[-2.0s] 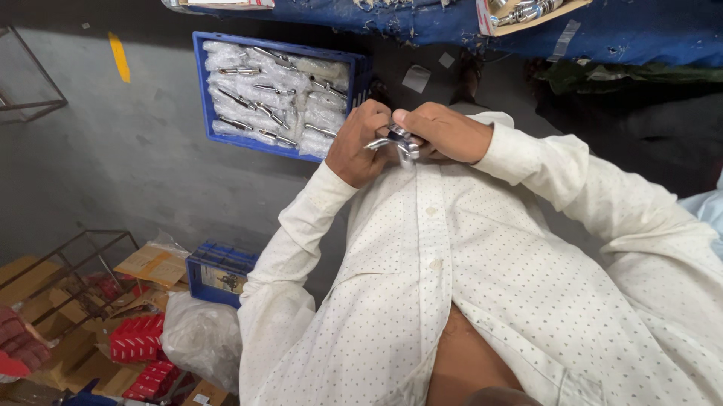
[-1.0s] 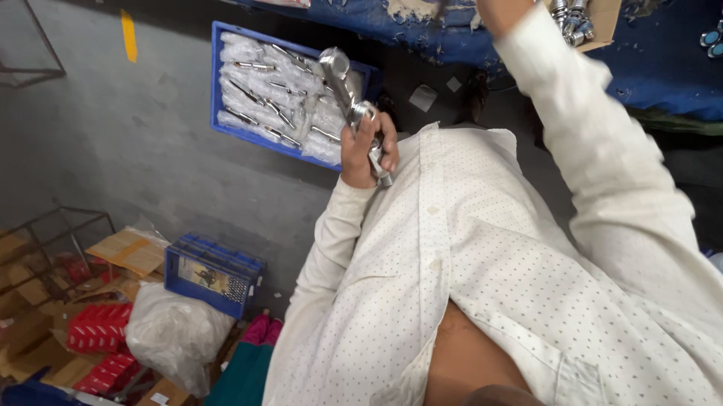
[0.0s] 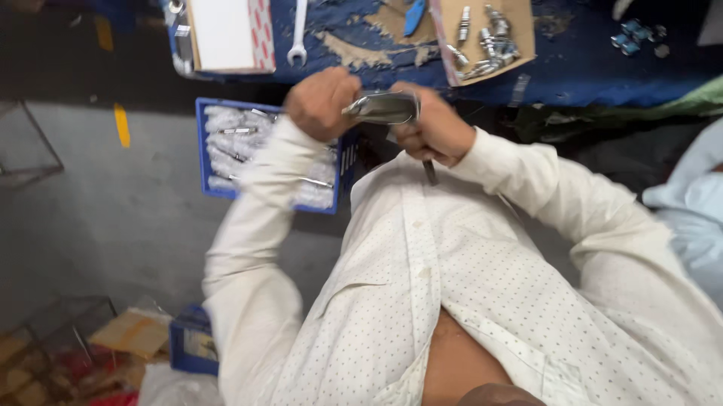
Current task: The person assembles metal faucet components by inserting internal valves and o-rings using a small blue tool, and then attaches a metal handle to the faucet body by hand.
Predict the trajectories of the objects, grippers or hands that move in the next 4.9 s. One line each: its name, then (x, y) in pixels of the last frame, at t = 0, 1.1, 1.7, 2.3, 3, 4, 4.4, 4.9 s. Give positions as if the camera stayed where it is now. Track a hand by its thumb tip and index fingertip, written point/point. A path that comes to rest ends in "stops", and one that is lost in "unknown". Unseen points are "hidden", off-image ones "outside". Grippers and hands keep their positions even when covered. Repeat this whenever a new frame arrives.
chrome faucet body: (373, 108) (330, 110) (337, 76) (349, 112) (359, 136) (373, 166) (395, 108) (367, 106)
large L-shaped hex key: (428, 167) (410, 151) (451, 57) (408, 106) (441, 62) (454, 178) (534, 58) (405, 105)
left hand: (366, 93)/(354, 93) (325, 87)/(308, 89) (362, 94)/(346, 100) (331, 103)/(362, 133) (358, 132)/(364, 168) (351, 126)/(337, 123) (386, 134)/(373, 118) (365, 97)/(375, 134)
right hand: (388, 129)/(385, 120) (345, 96)/(346, 127) (387, 115)/(391, 99) (401, 120)/(415, 101) (407, 135)/(414, 123) (385, 125)/(390, 150) (440, 110)/(435, 87) (407, 121)/(427, 97)

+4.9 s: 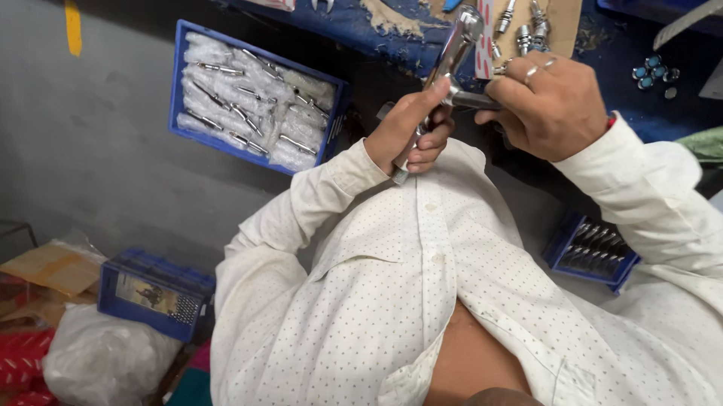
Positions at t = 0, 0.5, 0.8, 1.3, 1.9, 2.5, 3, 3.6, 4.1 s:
chrome faucet body: (436, 90) (418, 42) (428, 37) (428, 79) (432, 121) (433, 137) (413, 28) (391, 65) (405, 59)
large L-shaped hex key: (477, 101) (480, 59) (444, 129) (485, 99) (561, 73) (466, 177) (459, 50) (426, 86) (438, 95)
left hand: (441, 81)/(432, 122) (441, 70)/(434, 77) (444, 63)/(408, 35) (428, 80)/(433, 109) (438, 108)/(422, 147) (438, 128)/(415, 170) (418, 23)/(423, 61) (408, 79)/(404, 80) (416, 75)/(409, 67)
right hand: (472, 119)/(504, 100) (474, 80)/(471, 69) (488, 39)/(464, 73) (476, 105)/(494, 107) (470, 152)/(494, 125) (484, 137)/(529, 120) (465, 39)/(486, 56) (426, 66)/(421, 84) (435, 72)/(425, 91)

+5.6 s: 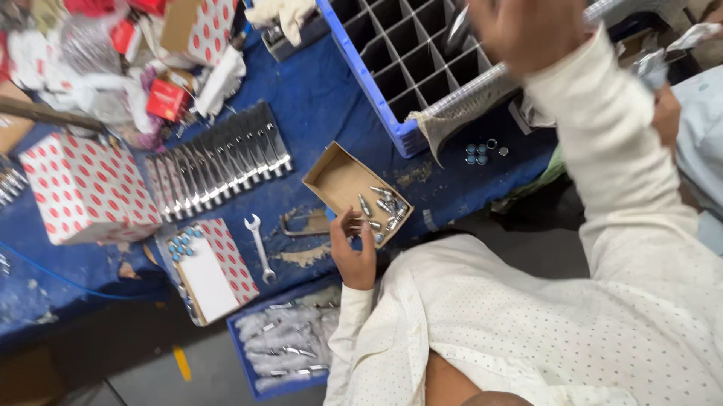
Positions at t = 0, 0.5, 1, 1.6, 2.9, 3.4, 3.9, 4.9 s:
chrome faucet body: (273, 138) (273, 138) (273, 138) (285, 127) (276, 186) (330, 237) (350, 248) (378, 214)
small blue-handled screwdriver: (330, 214) (330, 214) (330, 214) hidden hidden hidden (329, 149) (391, 205)
left hand: (367, 223)/(350, 206) (375, 174)/(367, 164) (370, 155)/(365, 147) (302, 64)/(297, 48) (282, 121)/(299, 120) (298, 215)/(304, 215) (291, 239)/(307, 220) (329, 201)/(346, 192)

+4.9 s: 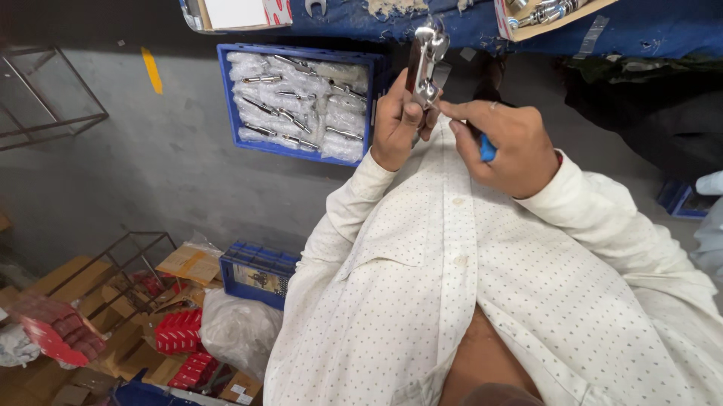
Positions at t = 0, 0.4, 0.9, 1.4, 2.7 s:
chrome faucet body: (424, 79) (392, 80) (403, 90) (407, 92) (413, 88)
small blue-handled screwdriver: (483, 144) (601, 97) (499, 143) (454, 161) (469, 155)
left hand: (412, 108)/(437, 91) (360, 85)/(412, 97) (374, 92)/(424, 107) (424, 117)/(429, 116) (428, 115)/(432, 118)
right hand: (459, 119)/(449, 104) (558, 70)/(547, 63) (466, 123)/(458, 109) (442, 131)/(442, 124) (447, 134)/(449, 125)

